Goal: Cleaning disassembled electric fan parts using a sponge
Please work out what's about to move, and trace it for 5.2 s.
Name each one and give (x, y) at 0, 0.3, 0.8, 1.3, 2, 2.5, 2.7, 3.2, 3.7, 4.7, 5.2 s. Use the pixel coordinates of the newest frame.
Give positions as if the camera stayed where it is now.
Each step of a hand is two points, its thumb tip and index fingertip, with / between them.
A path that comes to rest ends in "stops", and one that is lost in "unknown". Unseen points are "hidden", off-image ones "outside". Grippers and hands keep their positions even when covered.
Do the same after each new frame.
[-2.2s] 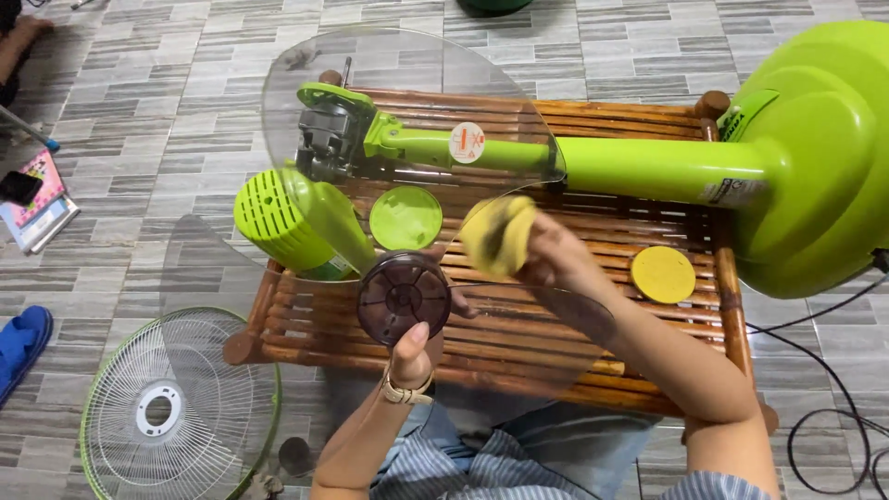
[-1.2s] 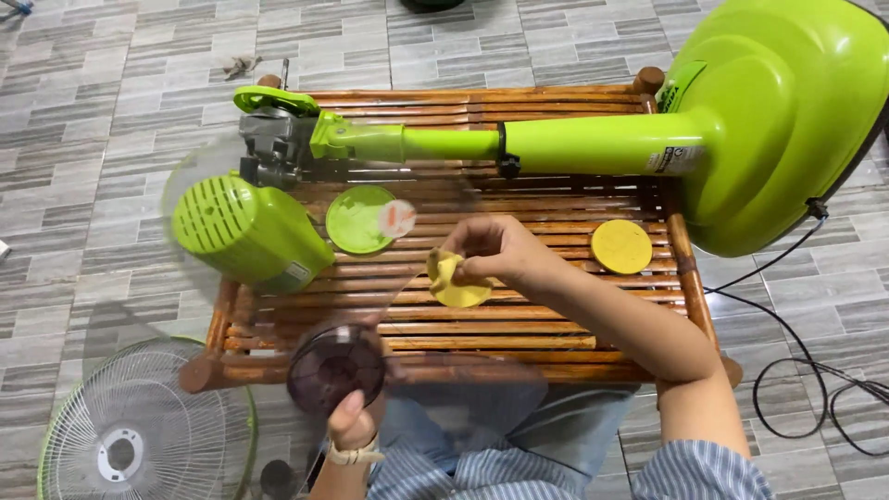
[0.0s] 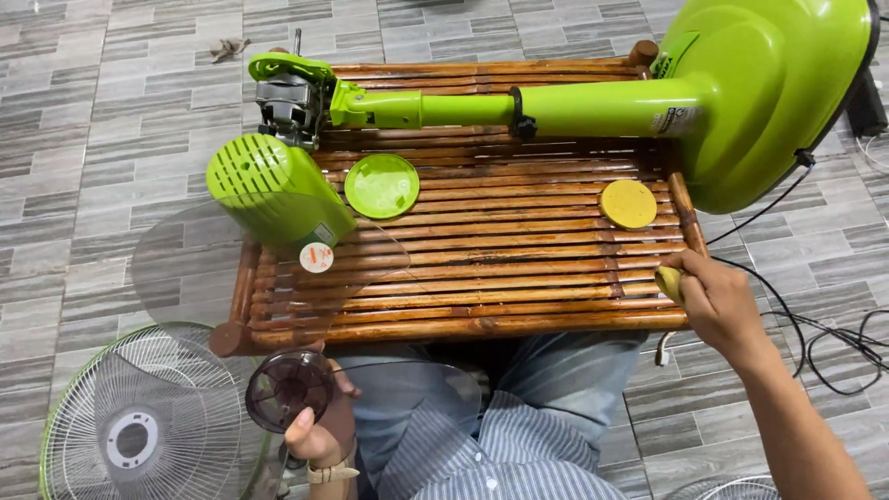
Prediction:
transparent fan blade with dark hub: (290, 390) (289, 391) (289, 382) (293, 377) (355, 330) (498, 215) (507, 194) (493, 189) (490, 187) (491, 195) (492, 195)
dirty round yellow sponge: (670, 283) (666, 288) (600, 321) hidden hidden (611, 301) (615, 239) (592, 243) (593, 239) (605, 228) (596, 221)
left hand: (305, 417)/(305, 350) (303, 414)/(303, 348) (305, 407)/(309, 349) (310, 402)/(315, 343) (373, 357)/(382, 312) (502, 239)/(508, 197) (519, 223)/(518, 188) (500, 227)/(496, 157) (498, 223)/(496, 157) (495, 247)/(489, 161) (502, 231)/(492, 166)
right hand: (687, 279)/(666, 271) (684, 283)/(663, 274) (579, 336)/(585, 294) (574, 328)/(565, 303) (580, 331)/(573, 318) (601, 300)/(594, 287) (592, 250)/(595, 236) (587, 242)/(566, 240) (586, 224)/(566, 231) (597, 210)/(582, 225) (586, 232)/(572, 211)

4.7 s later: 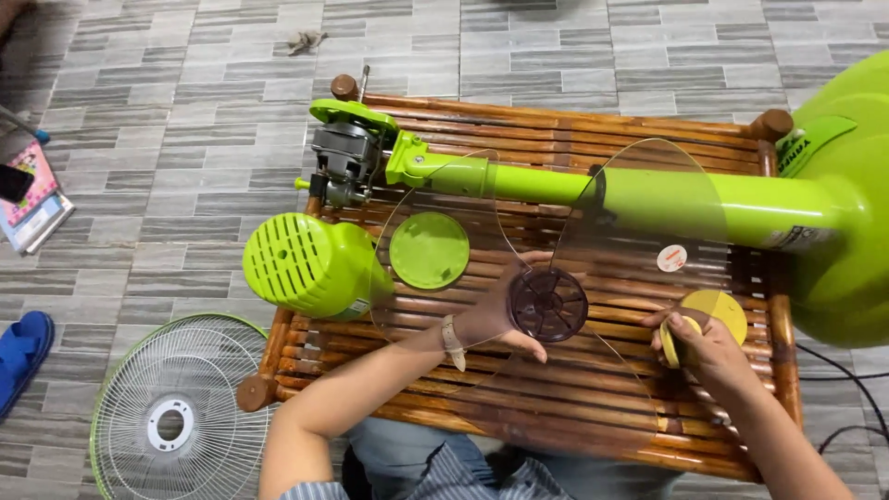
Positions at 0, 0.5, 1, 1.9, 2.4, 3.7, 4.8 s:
transparent fan blade with dark hub: (547, 303) (548, 297) (540, 285) (540, 301) (544, 308) (557, 200) (639, 243)
dirty round yellow sponge: (676, 339) (669, 347) (556, 300) (558, 328) (570, 359) (791, 283) (664, 334)
left hand: (540, 363)/(551, 263) (552, 345)/(554, 260) (557, 344)/(560, 260) (556, 359)/(551, 274) (542, 375)/(552, 279) (520, 250)/(549, 128) (682, 310)/(635, 178)
right hand: (671, 317)/(648, 325) (654, 355)/(641, 327) (547, 318)/(547, 296) (565, 338)/(553, 311) (584, 369)/(569, 348) (766, 281)/(791, 260) (648, 333)/(653, 290)

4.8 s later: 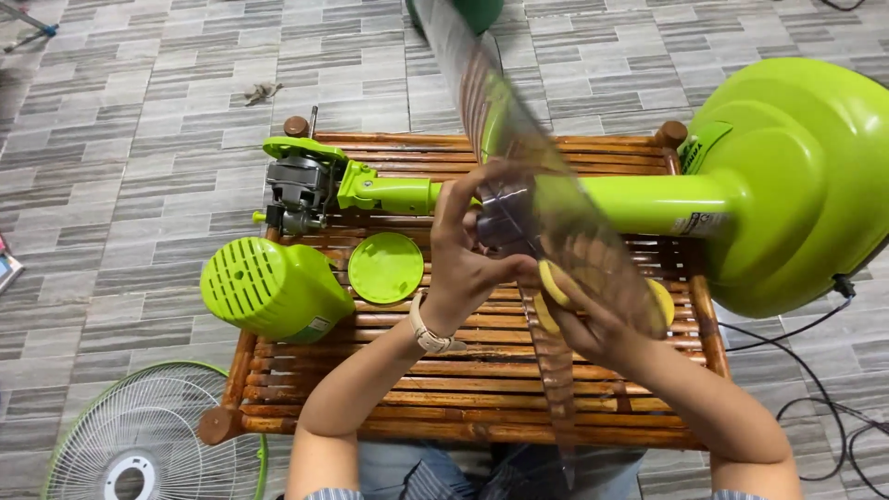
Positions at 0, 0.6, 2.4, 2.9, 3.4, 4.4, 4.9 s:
transparent fan blade with dark hub: (511, 215) (473, 188) hidden (51, 484) outside (510, 197) (456, 169)
dirty round yellow sponge: (553, 294) (785, 316) hidden (509, 425) (525, 442) (555, 462) (758, 460)
left hand: (551, 266)/(502, 163) (520, 221)/(460, 143) unknown
right hand: (543, 297)/(537, 257) (816, 336)/(812, 296) (529, 427)/(524, 425) (531, 402)/(521, 407) (549, 418)/(541, 428) (574, 433)/(549, 434) (774, 470)/(782, 428)

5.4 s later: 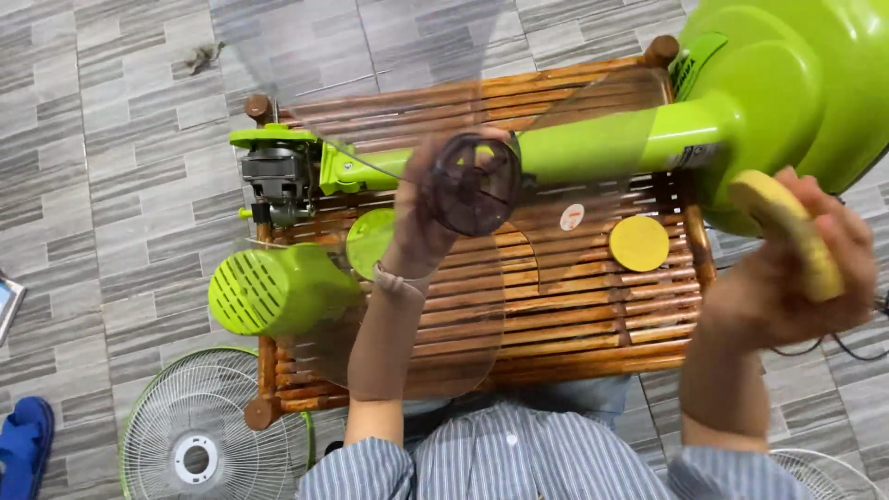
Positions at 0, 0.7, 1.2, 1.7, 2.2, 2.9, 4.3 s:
transparent fan blade with dark hub: (472, 183) (474, 188) (483, 197) (500, 227) (499, 219) (530, 200) (494, 211)
dirty round yellow sponge: (788, 232) (492, 208) (662, 178) (737, 121) (557, 148) (557, 129) (730, 41)
left hand: (430, 138)/(499, 132) (445, 146)/(500, 137) (456, 148)/(516, 157) (482, 180)/(546, 195) (475, 154)/(540, 186) (498, 146)/(544, 166) (465, 153)/(505, 181)
right hand: (794, 242)/(820, 227) (496, 245)/(475, 226) (662, 174)/(659, 178) (747, 118)/(762, 82) (627, 132)/(589, 148) (550, 141)/(560, 146) (733, 64)/(738, 74)

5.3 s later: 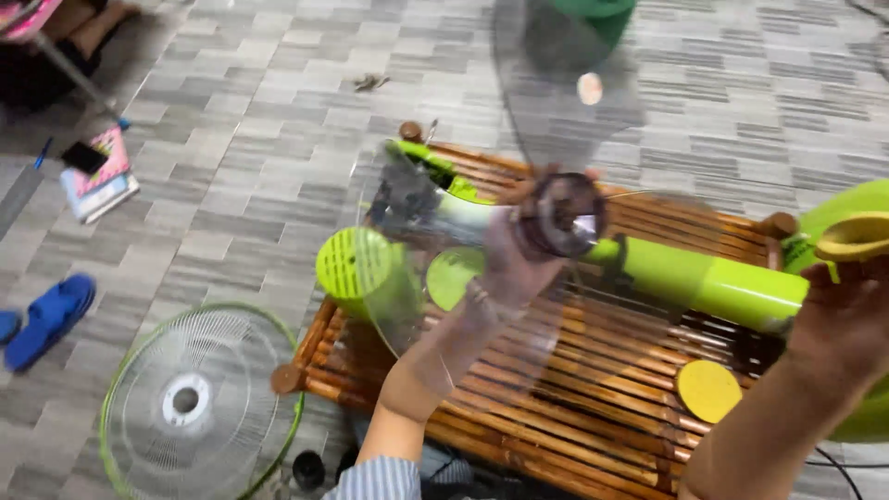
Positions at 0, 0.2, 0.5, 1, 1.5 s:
transparent fan blade with dark hub: (563, 215) (560, 185) (668, 257) (664, 248) (606, 185)
dirty round yellow sponge: (853, 242) (849, 232) (843, 217) outside (876, 312)
left hand: (529, 181)/(563, 159) (512, 172)/(552, 139) (590, 212)/(627, 198) (604, 248)/(658, 180) (608, 224)/(600, 134)

